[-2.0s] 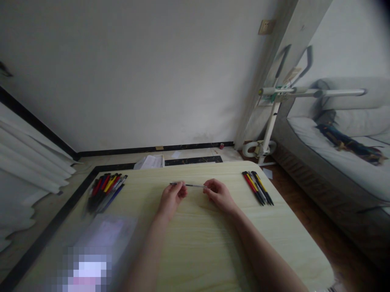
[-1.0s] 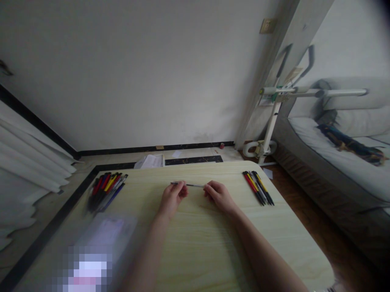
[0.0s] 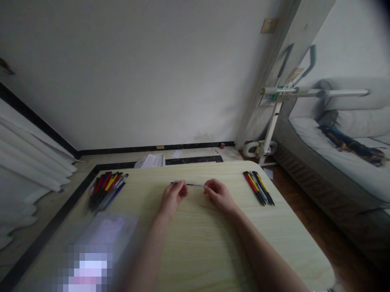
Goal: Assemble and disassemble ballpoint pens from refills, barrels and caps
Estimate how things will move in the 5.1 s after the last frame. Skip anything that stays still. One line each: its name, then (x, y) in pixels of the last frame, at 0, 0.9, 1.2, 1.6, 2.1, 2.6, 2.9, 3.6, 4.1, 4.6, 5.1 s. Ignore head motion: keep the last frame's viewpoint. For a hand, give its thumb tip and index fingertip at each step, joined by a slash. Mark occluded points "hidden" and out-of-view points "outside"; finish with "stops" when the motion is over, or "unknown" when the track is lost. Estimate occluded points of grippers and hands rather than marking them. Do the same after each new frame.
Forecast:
right hand: (206, 188)/(206, 188) (206, 186)/(206, 192) (207, 186)/(206, 194) (206, 187)/(204, 188) (205, 187)/(203, 190) (206, 187)/(204, 193) (207, 186)/(207, 196) (207, 184)/(209, 196) (205, 188)/(202, 190) (204, 189)/(204, 196) (205, 188)/(208, 197)

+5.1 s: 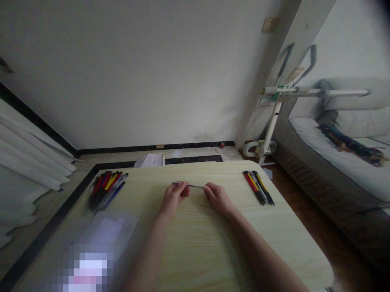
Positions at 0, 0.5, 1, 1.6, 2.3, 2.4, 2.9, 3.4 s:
clear ballpoint pen: (190, 186) (190, 186) (189, 185) (192, 185) (194, 189) (193, 189) (212, 183) (254, 179)
right hand: (205, 187)/(208, 197) (205, 188)/(206, 195) (202, 190)/(202, 188) (202, 191)/(200, 187) (204, 196)/(199, 192) (204, 197)/(198, 191) (224, 194)/(219, 191) (262, 191)/(259, 188)

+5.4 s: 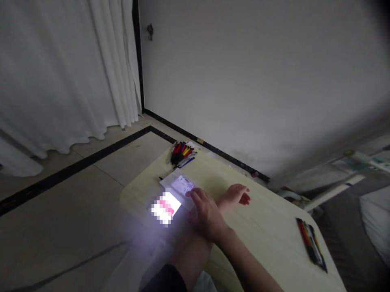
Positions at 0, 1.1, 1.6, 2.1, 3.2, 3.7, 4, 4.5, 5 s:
printed white paper sheet: (180, 185) (183, 181) (189, 179) (186, 183) (179, 184) (178, 185) (179, 185) (184, 183) (184, 182)
right hand: (192, 213)/(186, 196) (190, 202)/(189, 201) (193, 199)/(193, 198) (192, 205)/(192, 203) (182, 205)/(184, 199) (181, 207)/(183, 201) (179, 212)/(183, 202) (188, 205)/(186, 201) (190, 204)/(188, 201)

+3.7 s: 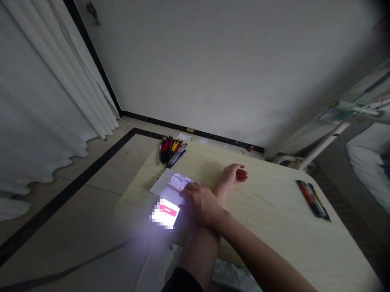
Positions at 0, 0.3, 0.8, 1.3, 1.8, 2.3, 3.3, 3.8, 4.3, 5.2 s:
printed white paper sheet: (173, 186) (174, 185) (180, 181) (179, 180) (177, 185) (180, 185) hidden hidden hidden hidden
right hand: (182, 207)/(183, 200) (181, 213)/(183, 202) (190, 203)/(187, 199) (192, 201)/(189, 199) (189, 206)/(186, 197) (187, 210)/(186, 207) (315, 207)/(323, 197) (312, 208)/(320, 198) (316, 209)/(318, 197) (318, 210)/(314, 198)

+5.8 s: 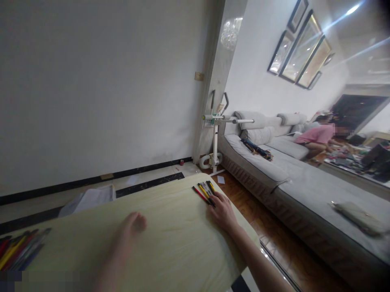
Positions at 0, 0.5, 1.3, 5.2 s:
left hand: (139, 216)/(138, 216) (138, 217)/(137, 217) (138, 216)/(137, 219) (123, 220)/(121, 226)
right hand: (212, 207)/(210, 196) (205, 197)/(203, 192) (207, 198)/(205, 192) (105, 216)/(111, 210)

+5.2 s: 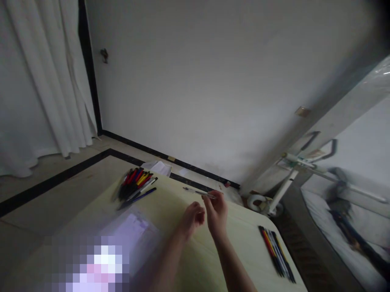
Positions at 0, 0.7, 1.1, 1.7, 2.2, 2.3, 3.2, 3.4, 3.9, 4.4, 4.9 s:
clear ballpoint pen: (197, 192) (224, 211) (226, 212) (220, 202) (221, 203) (221, 202) (225, 198) (224, 197) (221, 193) stops
left hand: (206, 208)/(201, 211) (215, 203)/(210, 212) unknown
right hand: (206, 198)/(208, 196) (240, 211)/(236, 224) (239, 209)/(235, 222) (234, 200)/(230, 213) (236, 200)/(233, 216) (236, 200)/(233, 216) (238, 200)/(235, 214) (236, 199)/(233, 213) (233, 191)/(230, 204) stops

